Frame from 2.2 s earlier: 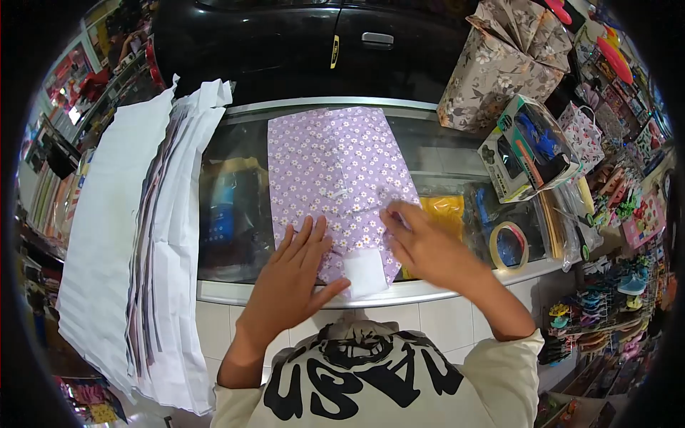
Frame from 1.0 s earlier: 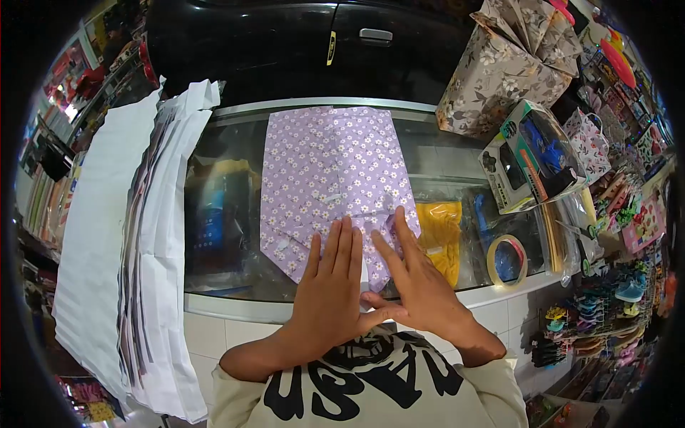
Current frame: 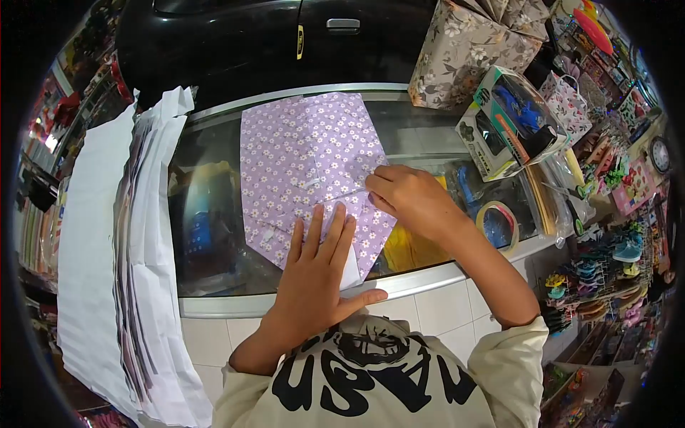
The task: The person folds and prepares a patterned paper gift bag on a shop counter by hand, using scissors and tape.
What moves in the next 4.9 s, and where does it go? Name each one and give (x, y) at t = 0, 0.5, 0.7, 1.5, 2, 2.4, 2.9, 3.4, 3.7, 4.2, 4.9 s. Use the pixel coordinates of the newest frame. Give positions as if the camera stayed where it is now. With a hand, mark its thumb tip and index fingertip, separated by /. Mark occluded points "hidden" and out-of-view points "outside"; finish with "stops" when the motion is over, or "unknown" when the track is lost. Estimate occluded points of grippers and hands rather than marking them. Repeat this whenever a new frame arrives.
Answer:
purple floral paper bag: (315, 184) (314, 183) (314, 188) (312, 190) (312, 190) (311, 191) (311, 192) (309, 191) (308, 192) (307, 189) (293, 195)
left hand: (381, 297)/(347, 220) (379, 295)/(344, 223) (380, 291)/(346, 224) (271, 222)/(275, 211) (269, 228)/(266, 200) (284, 242)/(292, 221) (290, 247)/(295, 232) (284, 259)/(278, 220) (286, 259)/(276, 221) (273, 234)/(278, 211) (283, 240)/(284, 226)
right hand: (377, 201)/(374, 189) (383, 231)/(364, 204) (382, 230)/(362, 199) (324, 282)/(306, 226) (318, 291)/(306, 231) (324, 264)/(310, 226) (324, 276)/(317, 234) (313, 291)/(302, 240) (308, 281)/(300, 235) (302, 239)/(299, 229) (305, 235)/(297, 221)

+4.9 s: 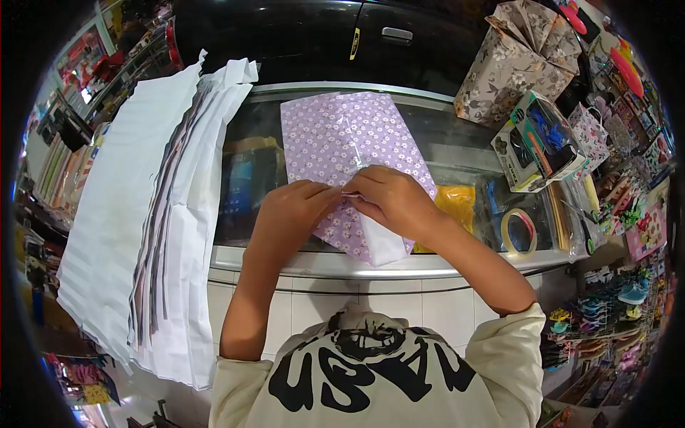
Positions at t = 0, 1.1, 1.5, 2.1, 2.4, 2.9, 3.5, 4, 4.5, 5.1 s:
left hand: (333, 206)/(338, 192) (345, 247)/(333, 206) (364, 260)/(344, 209) (403, 277)/(362, 207) (403, 279)/(362, 208) (402, 277)/(363, 211) (403, 275)/(369, 197) (400, 274)/(363, 215) (397, 280)/(364, 221) (399, 275)/(365, 221)
right hand: (355, 203)/(351, 189) (352, 262)/(345, 211) (387, 260)/(390, 191) (382, 254)/(386, 190) (384, 249)/(393, 186) (383, 248)/(396, 187) (380, 247)/(386, 190) (397, 226)/(395, 185) (393, 242)/(385, 201) (390, 250)/(380, 205)

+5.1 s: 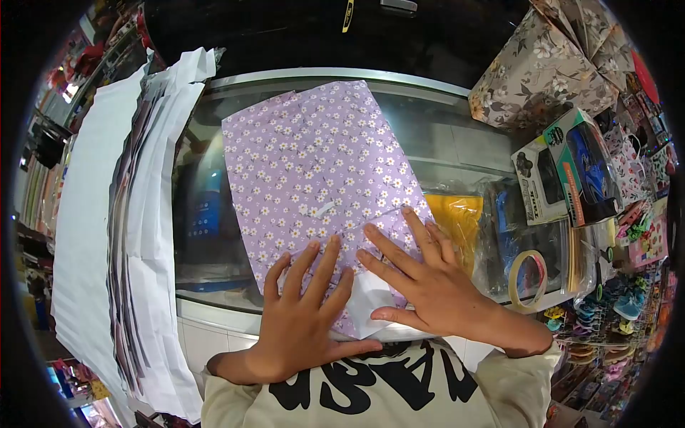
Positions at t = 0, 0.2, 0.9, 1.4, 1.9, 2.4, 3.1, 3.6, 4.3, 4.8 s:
purple floral paper bag: (324, 195) (324, 194) (321, 202) (312, 221) (310, 233) (314, 230) (319, 227) (338, 239) (343, 227) (347, 222)
left hand: (379, 344)/(342, 277) (379, 344)/(342, 277) (377, 343)/(340, 275) (392, 342)/(345, 266) (265, 277)/(255, 243) (273, 276)/(279, 266) (276, 295)/(267, 263) (317, 351)/(321, 304) (310, 300)/(310, 292) (365, 353)/(361, 302)
right hand: (371, 316)/(363, 256) (374, 312)/(368, 251) (374, 284)/(392, 212) (363, 298)/(348, 245) (338, 300)/(322, 255) (320, 313)/(311, 269) (322, 321)/(316, 264) (386, 346)/(367, 313) (382, 302)/(381, 285) (356, 354)/(359, 317)

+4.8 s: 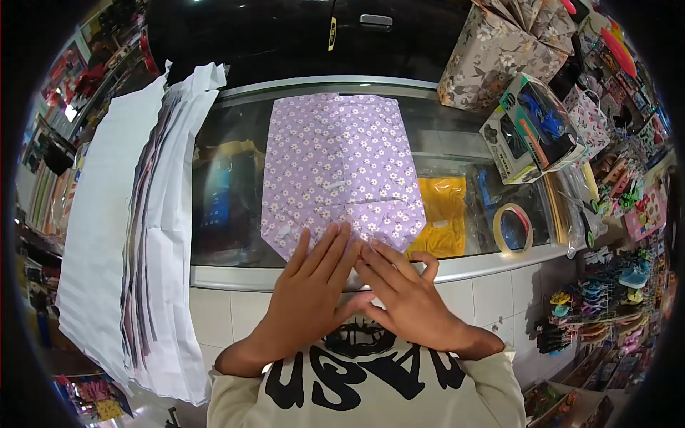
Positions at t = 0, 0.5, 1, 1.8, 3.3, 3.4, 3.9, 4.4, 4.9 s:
left hand: (367, 296)/(358, 241) (366, 309)/(370, 249) (357, 299)/(360, 241) (279, 238)/(287, 215) (271, 280)/(286, 261) (271, 281)/(287, 260) (272, 277)/(284, 259) (270, 276)/(283, 256) (338, 283)/(350, 249)
right hand: (360, 302)/(359, 262) (409, 280)/(397, 259) (391, 267)/(381, 234) (348, 269)/(334, 240) (309, 310)/(297, 256) (308, 308)/(297, 256) (312, 301)/(300, 259) (308, 299)/(299, 260) (373, 297)/(377, 245)

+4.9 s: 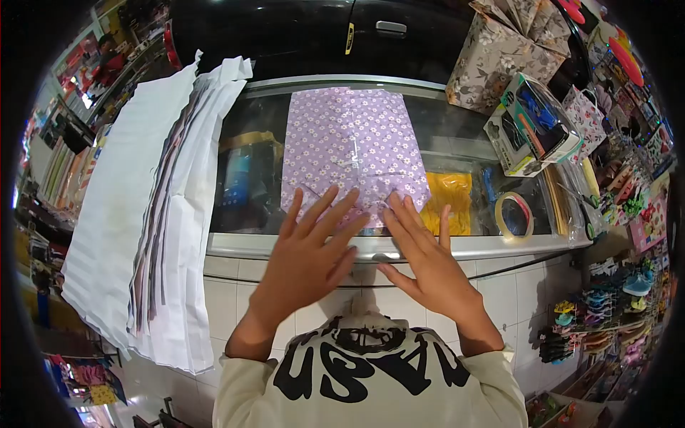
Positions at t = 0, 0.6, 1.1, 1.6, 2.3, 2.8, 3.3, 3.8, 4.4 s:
left hand: (350, 248)/(362, 215) (392, 271)/(370, 209) (396, 285)/(376, 205) (381, 289)/(350, 206) (363, 289)/(347, 220) (370, 281)/(348, 220) (377, 272)/(347, 225) (380, 276)/(352, 215) (390, 271)/(363, 209)
right hand: (381, 265)/(387, 216) (407, 252)/(413, 205) (415, 247)/(409, 208) (392, 252)/(397, 218) (365, 269)/(367, 217) (399, 264)/(394, 220) (434, 238)/(423, 204) (427, 219)/(423, 182) (484, 232)/(490, 205)

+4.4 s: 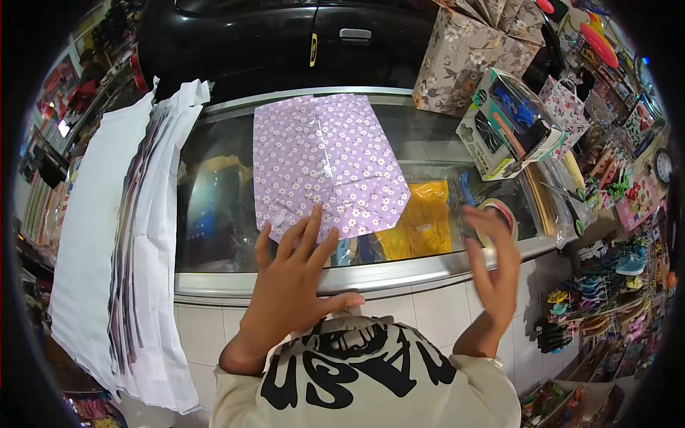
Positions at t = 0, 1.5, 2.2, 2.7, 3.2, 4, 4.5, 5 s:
roll of clear tape: (499, 219) (403, 351) (407, 395) (468, 230) (462, 226) stops
black and green handled scissors: (568, 201) (568, 201) (568, 201) (568, 201) (568, 201) (567, 205) (573, 221) (564, 228)
left hand: (364, 300)/(329, 235) (341, 371)/(336, 342) (382, 398)/(385, 398) (400, 295)/(400, 289) (407, 281)/(399, 266) (397, 272)/(390, 258) stops
right hand: (464, 249)/(468, 218) (407, 334)/(394, 328) (413, 383)/(397, 379) (486, 227)/(473, 214) (583, 224)/(586, 203) (583, 215)/(577, 195) (584, 248)/(584, 203) (567, 266)/(575, 211)

